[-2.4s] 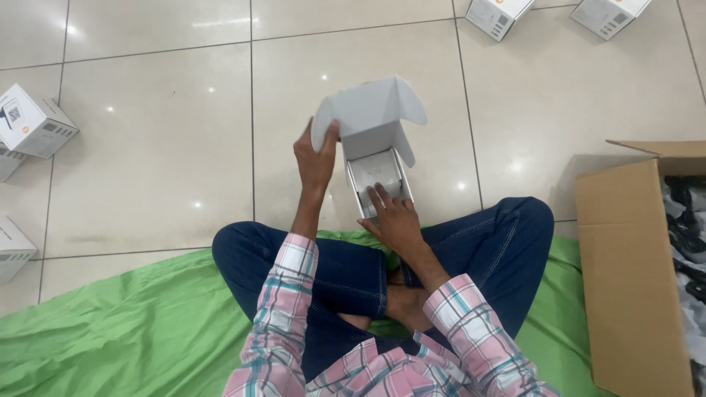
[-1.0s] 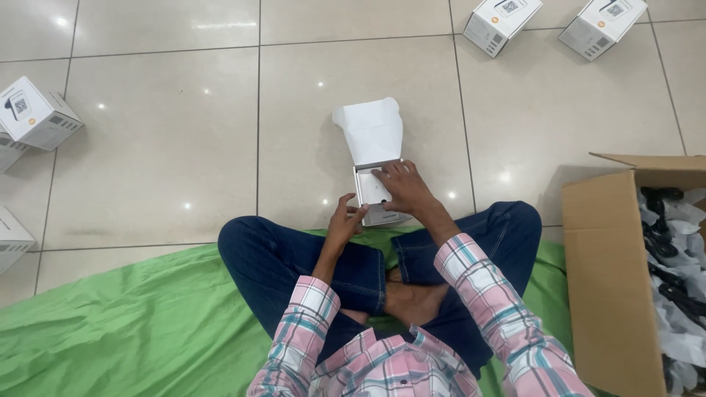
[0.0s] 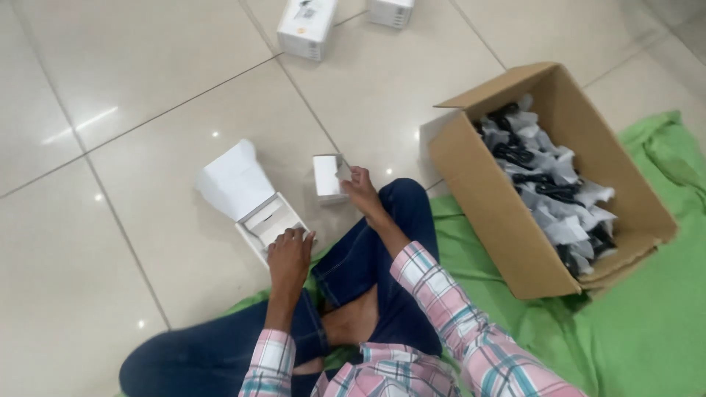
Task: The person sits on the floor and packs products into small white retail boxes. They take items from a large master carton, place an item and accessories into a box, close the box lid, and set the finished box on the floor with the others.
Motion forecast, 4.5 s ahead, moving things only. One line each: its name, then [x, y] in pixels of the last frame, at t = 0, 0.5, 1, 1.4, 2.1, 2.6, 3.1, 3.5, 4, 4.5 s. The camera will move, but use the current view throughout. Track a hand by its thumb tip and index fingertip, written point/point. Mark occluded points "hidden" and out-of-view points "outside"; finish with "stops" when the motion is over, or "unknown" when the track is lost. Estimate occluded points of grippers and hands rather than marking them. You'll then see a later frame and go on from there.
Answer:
white retail box with hinged lid: [270, 226] [288, 235] [288, 235] [288, 235] [288, 235] [288, 235] [285, 249] [285, 253] [274, 254] [274, 254]
folded white cardboard insert: [330, 176] [348, 192] stops
coiled black cable: hidden hidden [568, 145] [627, 138] [338, 254] [232, 309] [246, 286] [231, 289] stops
adapter in translucent wrap: hidden hidden [608, 215] [620, 215] [389, 220] [304, 250] [294, 238] [300, 236] [302, 261] [296, 283]
left hand: [313, 236]/[302, 236] [510, 193]/[518, 186] [523, 177]/[529, 168] [565, 171]/[566, 163] [329, 241]/[330, 226] [258, 274]/[257, 266] [310, 279]/[300, 273] [314, 281]/[296, 277] [303, 280]/[297, 270] [284, 268]/[279, 258]
right hand: [342, 180]/[350, 167] [555, 194]/[557, 185] [572, 219]/[593, 202] [625, 204]/[618, 198] [381, 216]/[380, 201] [293, 254]/[297, 250] [291, 243]/[290, 235] [294, 239]/[292, 220] [306, 248]/[305, 234] [307, 292]/[300, 259]

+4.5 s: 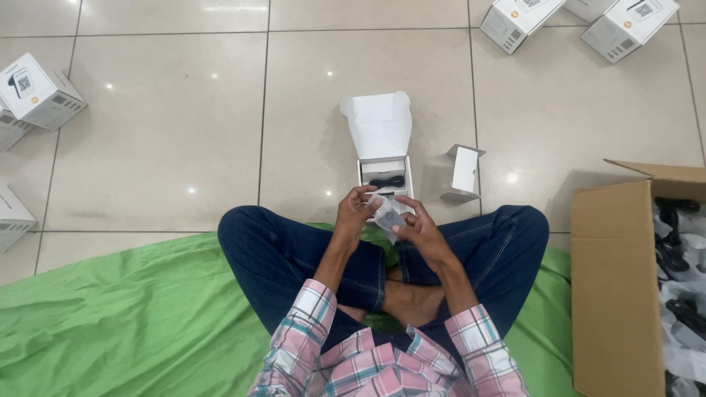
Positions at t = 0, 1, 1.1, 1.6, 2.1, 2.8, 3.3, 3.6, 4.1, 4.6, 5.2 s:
folded white cardboard insert: [464, 171] [464, 171] [464, 171] [464, 171] [464, 171] [464, 171] [500, 152] [439, 181] [397, 249] [400, 239] [387, 184]
adapter in translucent wrap: [389, 215] [389, 202] [386, 204] [382, 181] [381, 178] [383, 176] [387, 176] [387, 176] [387, 176] [387, 176] hidden
left hand: [377, 198]/[374, 189] [384, 201]/[380, 187] [383, 200]/[376, 185] [394, 215]/[384, 204] [404, 216]/[382, 206] [404, 218]/[383, 201] [392, 219]/[392, 211] [366, 232]/[366, 218] [379, 251]/[371, 217] [372, 251]/[368, 214] [367, 200]/[370, 162]
right hand: [395, 228]/[398, 198] [385, 216]/[396, 192] [386, 220]/[395, 187] [386, 193]/[384, 171] [385, 188]/[383, 168] [385, 186]/[390, 169] [487, 171]/[519, 151] [468, 205]/[463, 183] [410, 254]/[413, 228] [410, 239]/[417, 190] [403, 194]/[399, 150]

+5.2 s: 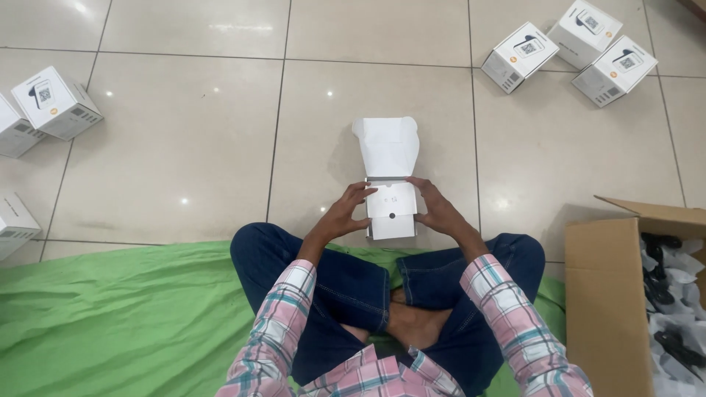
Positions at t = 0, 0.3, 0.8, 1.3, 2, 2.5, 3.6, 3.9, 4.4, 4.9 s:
white retail box with hinged lid: [390, 198] [390, 198] [390, 198] [390, 198] [406, 216] [402, 217] [404, 218] [407, 216] stops
folded white cardboard insert: [392, 210] [394, 203] [398, 219] [405, 230] [405, 219] [400, 212] [403, 216] [403, 216] hidden hidden
left hand: [371, 224]/[377, 188] [376, 217]/[379, 179] [375, 232]/[383, 180] [377, 242]/[392, 201] [391, 219]/[385, 191] [389, 197]/[383, 183] [384, 195]/[383, 182] [383, 219]/[389, 179] [384, 235]/[393, 191] [386, 227]/[391, 192]
right hand: [407, 220]/[405, 178] [412, 210]/[407, 172] [411, 227]/[418, 182] [428, 247]/[428, 203] [434, 228]/[422, 188] [421, 226]/[421, 206] [437, 218]/[463, 163] [426, 228]/[432, 180] [430, 227]/[424, 192] [426, 227]/[428, 190]

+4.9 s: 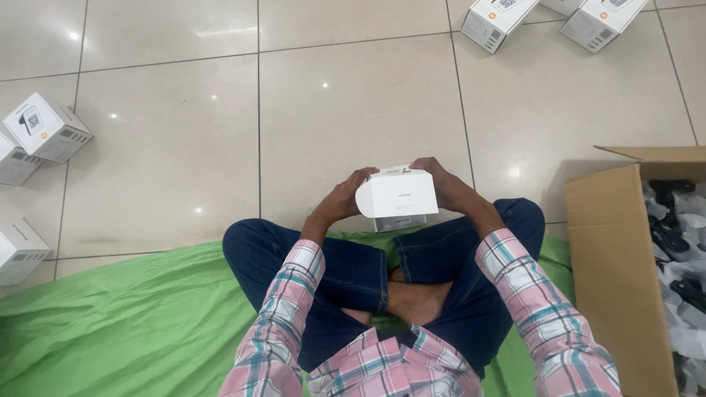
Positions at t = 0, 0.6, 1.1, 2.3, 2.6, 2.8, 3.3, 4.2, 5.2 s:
white retail box with hinged lid: [398, 197] [400, 195] [401, 197] [387, 176] [388, 176] [387, 175] [387, 175] [385, 173] [384, 155]
left hand: [376, 208]/[377, 172] [377, 211]/[381, 168] [358, 208]/[357, 187] [368, 196]/[363, 191] [366, 198]/[361, 190] [366, 196]/[358, 189] [371, 199]/[359, 187] [370, 199]/[362, 194] [371, 191]/[366, 160]
right hand: [416, 203]/[412, 165] [418, 194]/[414, 164] [446, 189]/[443, 166] [411, 196]/[414, 191] [409, 198]/[414, 188] [403, 206]/[412, 187] [406, 208]/[415, 185] [409, 207]/[415, 184] [406, 188]/[407, 164]

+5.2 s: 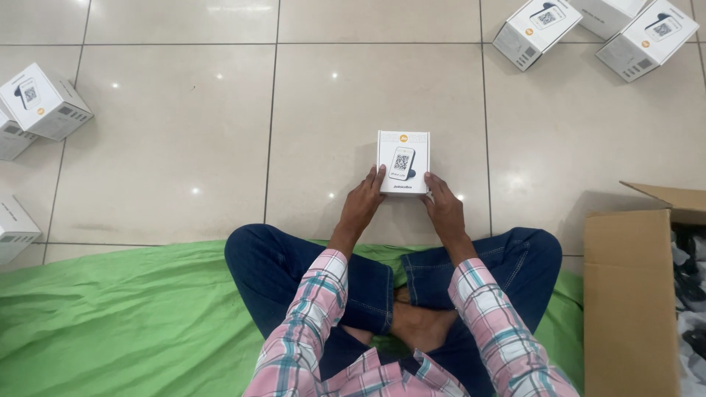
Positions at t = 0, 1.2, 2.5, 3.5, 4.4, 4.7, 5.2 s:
white retail box with hinged lid: [404, 163] [104, 181] hidden [56, 201] stops
white retail box with hinged lid: [536, 33] [536, 33] [543, 26] [404, 213] [413, 189] [411, 190] [407, 185]
left hand: [383, 196]/[382, 165] [131, 185]/[107, 163] [386, 225]/[401, 190] [366, 197]/[358, 184] [393, 213]/[381, 197] [396, 213]/[379, 202] [394, 226]/[378, 216]
right hand: [420, 198]/[425, 174] [413, 248]/[409, 230] [518, 21]/[538, 7] [423, 237]/[418, 220] [436, 217]/[440, 201] [431, 220]/[435, 209] [435, 245]/[424, 241]

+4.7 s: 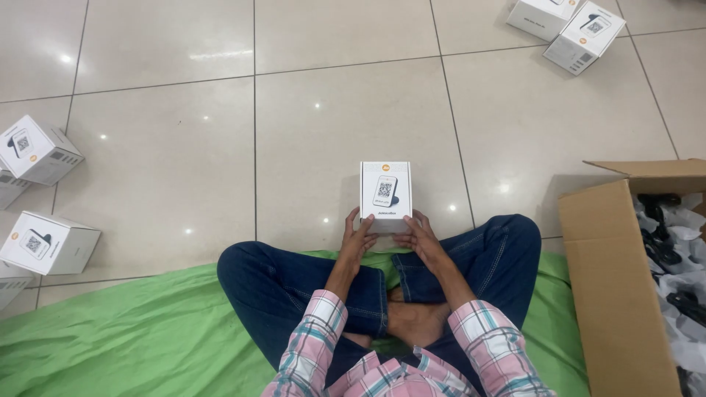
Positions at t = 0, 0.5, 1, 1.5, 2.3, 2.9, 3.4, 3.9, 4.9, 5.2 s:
white retail box with hinged lid: [386, 195] [382, 189] [385, 197] [381, 182] [389, 184] [382, 196] [383, 194] [371, 205] stops
folded white cardboard insert: hidden hidden hidden hidden hidden [376, 201] [376, 201] [367, 204] [375, 191] [423, 183]
left hand: [373, 215]/[358, 209] [372, 226]/[358, 221] [382, 233]/[362, 226] [375, 158]/[350, 126] [373, 211]/[385, 192] [345, 132]/[355, 119] [366, 136]/[367, 117] [358, 235]/[350, 210] [354, 231]/[340, 207] [366, 236]/[365, 224]
right hand: [406, 217]/[411, 209] [414, 241]/[404, 240] [378, 226]/[377, 215] [370, 219]/[372, 196] [374, 226]/[373, 216] [378, 244]/[367, 209] [367, 247]/[366, 208] [381, 221]/[370, 187] [382, 214]/[382, 179] [422, 193]/[422, 175]

